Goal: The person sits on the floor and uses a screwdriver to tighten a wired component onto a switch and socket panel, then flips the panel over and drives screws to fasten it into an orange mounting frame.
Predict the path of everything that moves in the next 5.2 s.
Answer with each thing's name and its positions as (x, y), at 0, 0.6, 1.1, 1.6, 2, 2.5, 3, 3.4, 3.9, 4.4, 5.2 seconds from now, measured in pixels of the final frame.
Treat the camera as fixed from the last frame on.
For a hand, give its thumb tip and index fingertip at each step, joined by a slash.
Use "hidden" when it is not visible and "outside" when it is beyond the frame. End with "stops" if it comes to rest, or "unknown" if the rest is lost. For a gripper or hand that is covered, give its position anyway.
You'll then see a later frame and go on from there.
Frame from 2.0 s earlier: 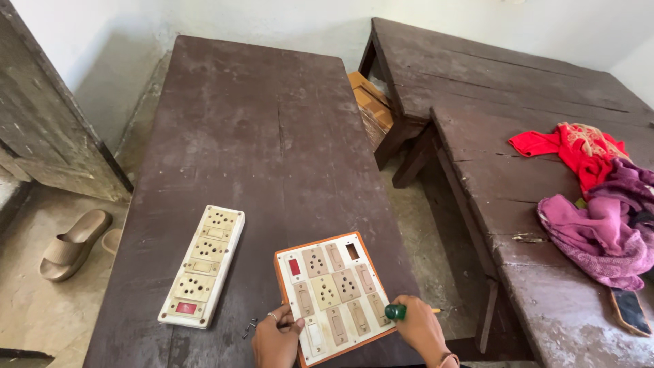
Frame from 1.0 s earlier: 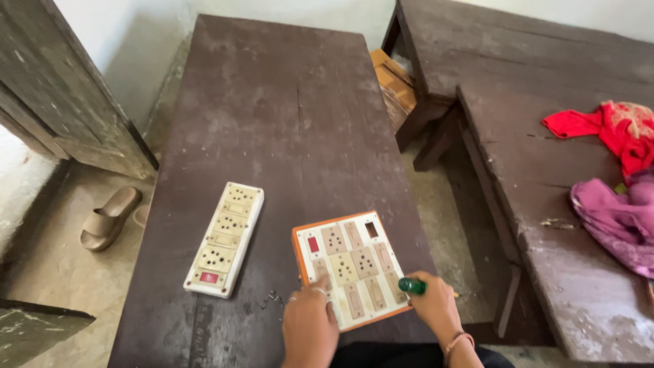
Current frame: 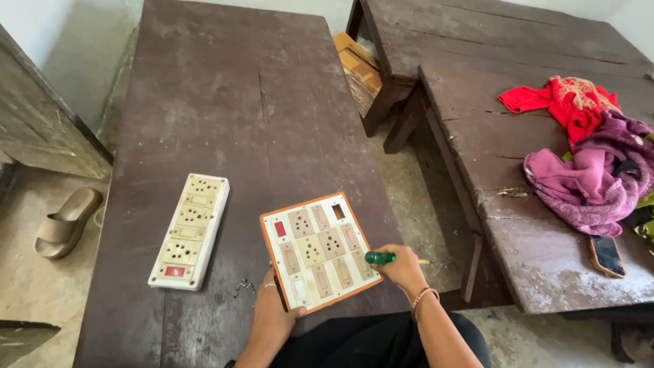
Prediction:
green-handled screwdriver: (386, 259) (383, 254) (435, 259) (439, 274) (435, 271) (428, 263) (430, 261) (428, 261) (531, 314) (380, 329) (384, 346)
left hand: (304, 308)/(279, 259) (304, 305)/(281, 260) (241, 305)/(228, 284) (228, 302)/(228, 296) (247, 300)/(243, 297) (289, 314)/(290, 308) (288, 312)/(289, 306) (287, 311)/(290, 307) (286, 316)/(286, 293) (270, 324)/(289, 304) (286, 316)/(291, 303)
right hand: (373, 266)/(375, 256) (372, 263)/(378, 256) (417, 252)/(420, 252) (421, 258)/(423, 255) (417, 255)/(419, 253) (411, 250)/(411, 246) (412, 247)/(411, 244) (410, 247)/(410, 244) (534, 307)/(528, 297) (379, 327)/(384, 311) (375, 345)/(383, 330)

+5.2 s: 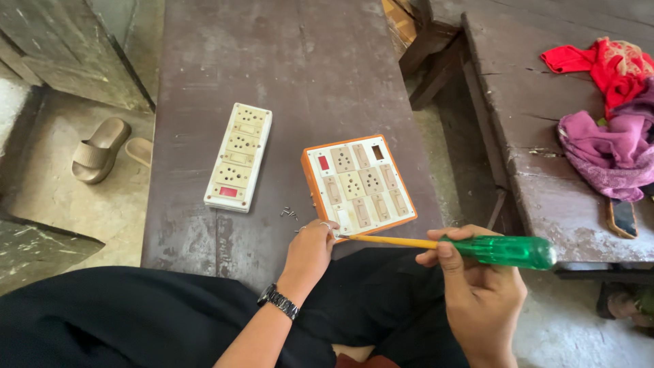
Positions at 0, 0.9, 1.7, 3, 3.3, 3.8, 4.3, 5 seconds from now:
green-handled screwdriver: (453, 246) (441, 238) (407, 200) (420, 213) (419, 216) (424, 208) (427, 196) (417, 185)
small metal screw: (337, 236) (339, 236) (348, 229) (339, 231) (339, 231) (339, 232) (340, 231) hidden
left hand: (330, 239)/(336, 229) (338, 241)/(338, 229) (349, 229)/(350, 222) (338, 232)/(338, 228) (338, 232)/(338, 227) (338, 233)/(338, 228) (338, 233)/(339, 228) (357, 228)/(352, 214)
right hand: (444, 245)/(452, 233) (426, 238)/(438, 226) (406, 217)/(408, 190) (418, 223)/(419, 205) (419, 228)/(417, 210) (422, 216)/(424, 200) (416, 205)/(427, 186) (391, 200)/(407, 172)

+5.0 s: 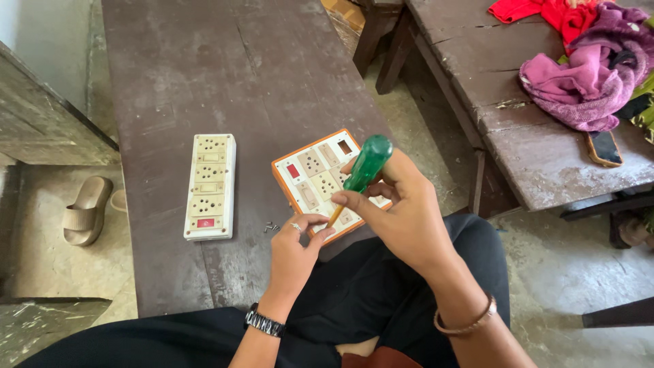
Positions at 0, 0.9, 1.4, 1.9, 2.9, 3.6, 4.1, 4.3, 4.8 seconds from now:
green-handled screwdriver: (360, 177) (355, 189) (356, 187) (370, 187) (378, 186) (375, 188) stops
left hand: (330, 229)/(323, 216) (328, 230)/(326, 222) (331, 233)/(329, 221) (329, 229)/(338, 220) (321, 231)/(329, 222) stops
right hand: (338, 197)/(348, 167) (332, 215)/(341, 178) (347, 207)/(344, 184) (341, 210)/(356, 182) (359, 200)/(372, 186) (353, 203)/(368, 187) (350, 209)/(365, 191) stops

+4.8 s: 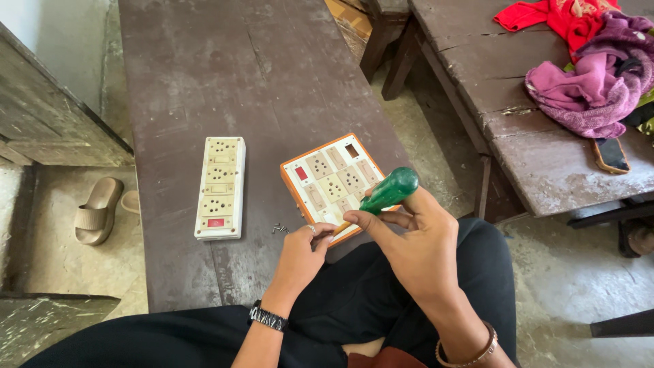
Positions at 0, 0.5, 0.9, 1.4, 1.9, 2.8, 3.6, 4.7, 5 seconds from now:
green-handled screwdriver: (379, 198) (377, 199) (361, 202) (375, 201) (369, 197) (366, 205) (363, 207) (371, 205) (372, 205)
right hand: (355, 215)/(370, 198) (352, 218)/(365, 200) (338, 225)/(344, 186) (360, 219)/(360, 201) (352, 211)/(362, 188) (349, 218)/(358, 197) (349, 232)/(350, 194) (360, 216)/(363, 196) (360, 219)/(364, 196)

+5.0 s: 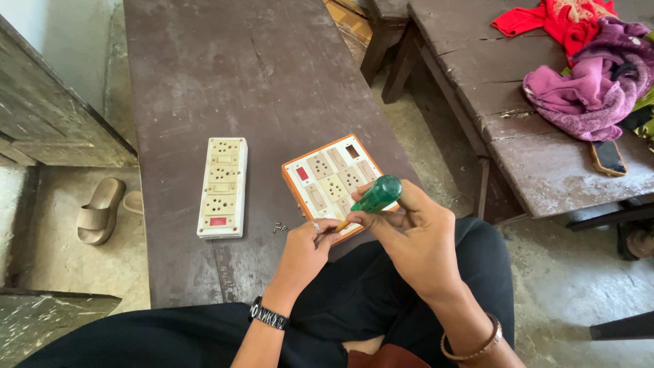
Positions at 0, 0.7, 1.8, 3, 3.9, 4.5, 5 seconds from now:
green-handled screwdriver: (371, 200) (341, 194) (334, 205) (378, 186) (371, 193) (353, 187) (351, 187)
right hand: (360, 213)/(363, 192) (350, 212)/(347, 183) (334, 226)/(340, 204) (353, 208)/(370, 174) (349, 204)/(351, 196) (347, 209)/(336, 190) (330, 212)/(341, 176)

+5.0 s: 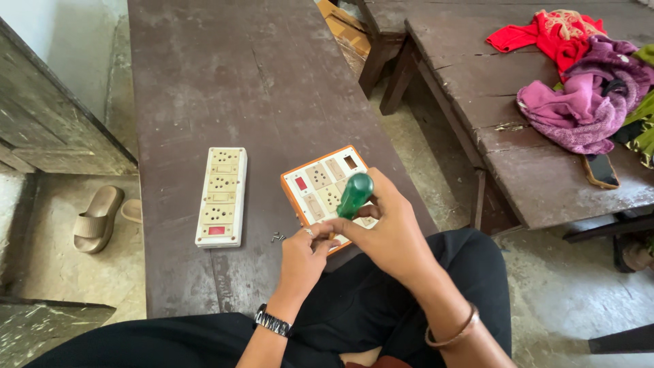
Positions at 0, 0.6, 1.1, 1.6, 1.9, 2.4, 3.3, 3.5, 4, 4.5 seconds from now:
green-handled screwdriver: (353, 197) (359, 199) (353, 192) (356, 191) (352, 195) (421, 215) (445, 198) (443, 197) (421, 182) (394, 177)
left hand: (330, 239)/(333, 228) (328, 239)/(333, 230) (334, 236)/(334, 227) (332, 238)/(340, 234) (322, 243)/(325, 226) (289, 253)/(291, 248) (303, 210)/(304, 203) stops
right hand: (331, 222)/(343, 186) (339, 222)/(333, 204) (339, 212)/(341, 192) (351, 211)/(343, 189) (355, 206)/(352, 184) (409, 223)/(417, 201) (432, 200)/(443, 183) (432, 199)/(443, 183) (406, 188)/(418, 168) (379, 185)/(389, 166)

